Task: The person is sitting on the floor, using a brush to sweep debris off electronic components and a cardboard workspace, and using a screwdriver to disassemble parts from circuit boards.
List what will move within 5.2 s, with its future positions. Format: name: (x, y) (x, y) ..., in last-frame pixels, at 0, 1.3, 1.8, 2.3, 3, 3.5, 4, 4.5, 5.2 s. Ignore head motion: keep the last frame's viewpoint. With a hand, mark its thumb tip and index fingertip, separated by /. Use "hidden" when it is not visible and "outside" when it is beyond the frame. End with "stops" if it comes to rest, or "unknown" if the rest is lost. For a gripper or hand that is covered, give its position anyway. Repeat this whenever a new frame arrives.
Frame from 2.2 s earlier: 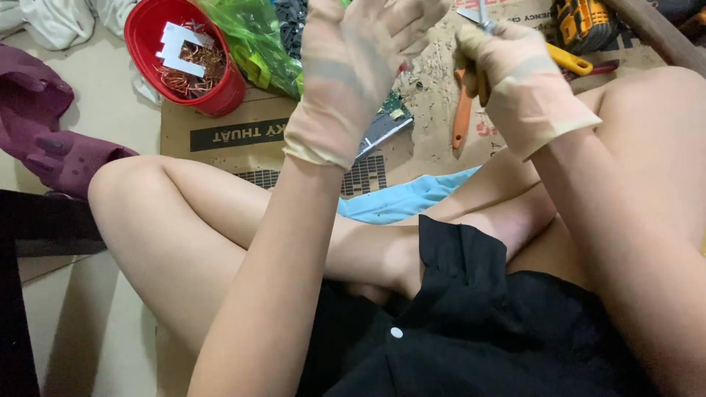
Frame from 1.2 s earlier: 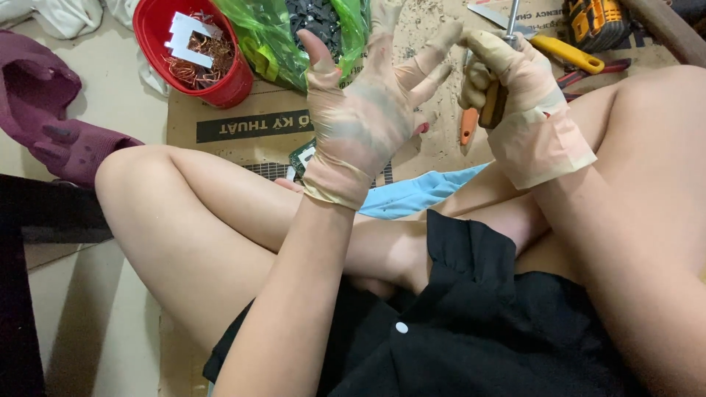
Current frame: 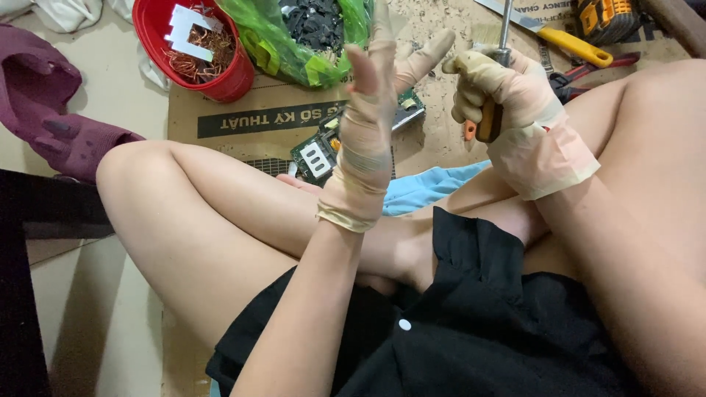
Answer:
screwdriver with amber handle: (501, 62) (482, 72) (459, 79) (469, 78) (461, 86) (472, 100) (469, 116) (459, 116) (442, 113)
green circuit board with metal heatsinks: (353, 132) (353, 132) (353, 132) (353, 132) (353, 132) (353, 132) (353, 131) (342, 129) (338, 128)
left hand: (348, 76)/(446, 24) (384, 95)/(428, 60) (396, 89)/(419, 47) (421, 114)/(418, 57) (429, 108)/(396, 66) (375, 120)/(338, 77) (397, 129)/(373, 91) (397, 137)/(383, 98) (395, 131)/(384, 104)
right hand: (468, 60)/(459, 68) (452, 71)/(458, 85) (446, 58)/(439, 87) (435, 71)/(445, 83) (430, 94)/(436, 90) (434, 107)/(463, 96) (463, 114)/(469, 120) (455, 115)/(465, 122) (443, 120)/(451, 121)

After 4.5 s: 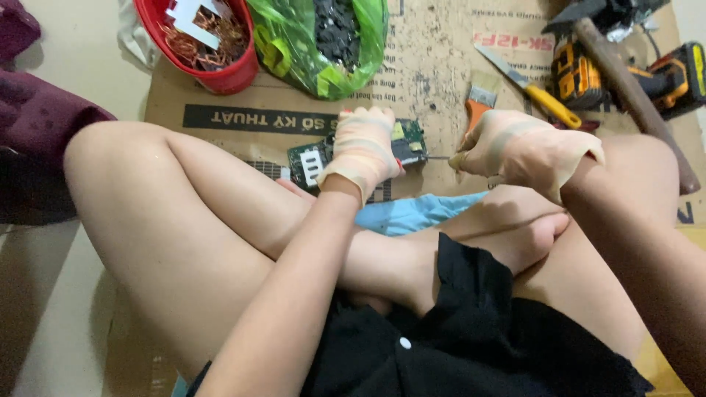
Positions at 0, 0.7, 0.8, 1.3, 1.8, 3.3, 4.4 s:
screwdriver with amber handle: (461, 160) (444, 153) (443, 156) (430, 161) hidden (425, 177) (425, 179)
green circuit board with metal heatsinks: (356, 153) (348, 151) (349, 146) (350, 155) (353, 152) (356, 163) (372, 161)
left hand: (394, 165)/(384, 123) (392, 159)/(383, 129) (393, 158)/(383, 129) (397, 161)/(387, 132) (397, 160)/(386, 130) (416, 141)/(413, 138) (314, 42)/outside
right hand: (459, 160)/(464, 166) (445, 161)/(451, 163) (439, 182)/(446, 174) (448, 199)/(449, 189) (413, 222)/(419, 221) (402, 213)/(408, 216) (406, 198)/(410, 203)

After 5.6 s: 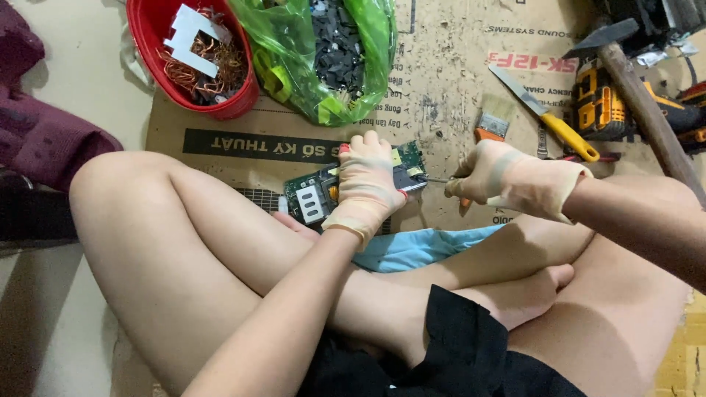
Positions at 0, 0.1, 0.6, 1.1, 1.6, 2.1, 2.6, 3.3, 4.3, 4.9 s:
screwdriver with amber handle: (460, 183) (456, 184) (458, 182) (446, 180) (447, 171) (463, 182) (457, 179) (451, 176) (459, 182) (446, 208)
left hand: (404, 198)/(380, 148) (404, 197)/(381, 146) (407, 195)/(384, 152) (403, 183)/(384, 150) (407, 178)/(385, 147) (403, 179)/(385, 147) (406, 184)/(386, 151) (402, 182)/(385, 152) (400, 193)/(386, 154) (407, 194)/(387, 155)
right hand: (454, 191)/(456, 192) (448, 190)/(453, 191) (449, 188)/(456, 200) (440, 185)/(462, 190) (440, 179)/(464, 174) (461, 182)/(480, 190) (466, 197)/(480, 211) (453, 188)/(473, 192) (453, 196)/(468, 209) (431, 209)/(446, 218)

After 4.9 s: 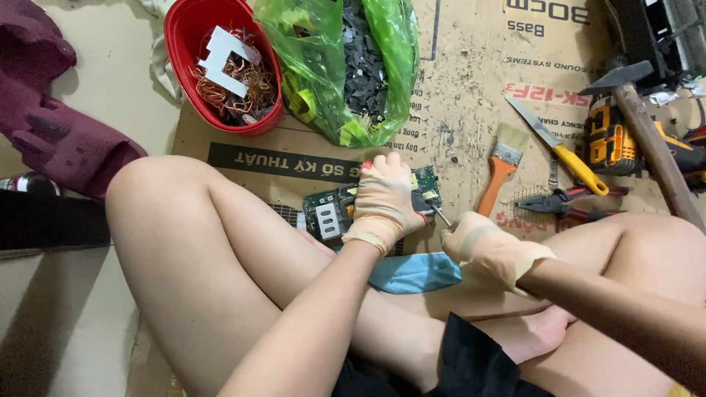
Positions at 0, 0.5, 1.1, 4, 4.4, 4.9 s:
screwdriver with amber handle: (453, 229) (447, 234) (442, 234) (465, 199) (460, 199) (449, 226)
left hand: (418, 217)/(401, 176) (419, 220)/(399, 175) (424, 216)/(401, 180) (410, 196)/(396, 165) (396, 199)/(392, 164) (408, 208)/(395, 169)
right hand: (439, 229)/(452, 238) (436, 236)/(445, 244) (434, 236)/(440, 244) (516, 142)/(505, 161) (445, 190)/(452, 204) (438, 226)/(453, 241)

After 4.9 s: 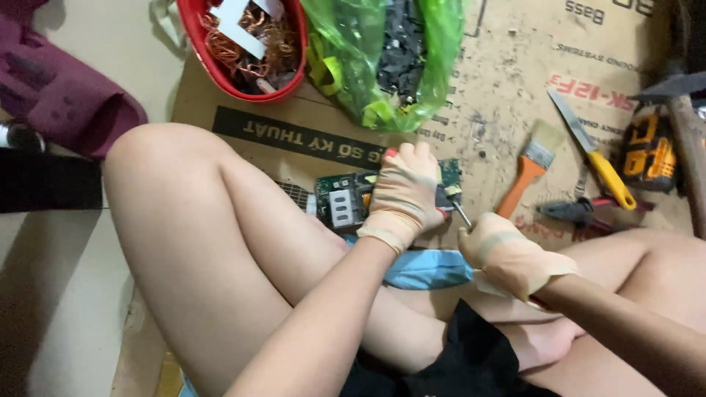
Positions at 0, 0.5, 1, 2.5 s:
screwdriver with amber handle: (471, 228) (459, 233) (456, 230) (500, 229)
left hand: (434, 207)/(428, 165) (435, 213)/(426, 170) (437, 211)/(425, 173) (444, 205)/(444, 191)
right hand: (460, 227)/(472, 243) (457, 229)/(455, 246) (455, 229)/(457, 246) (498, 220)/(490, 227)

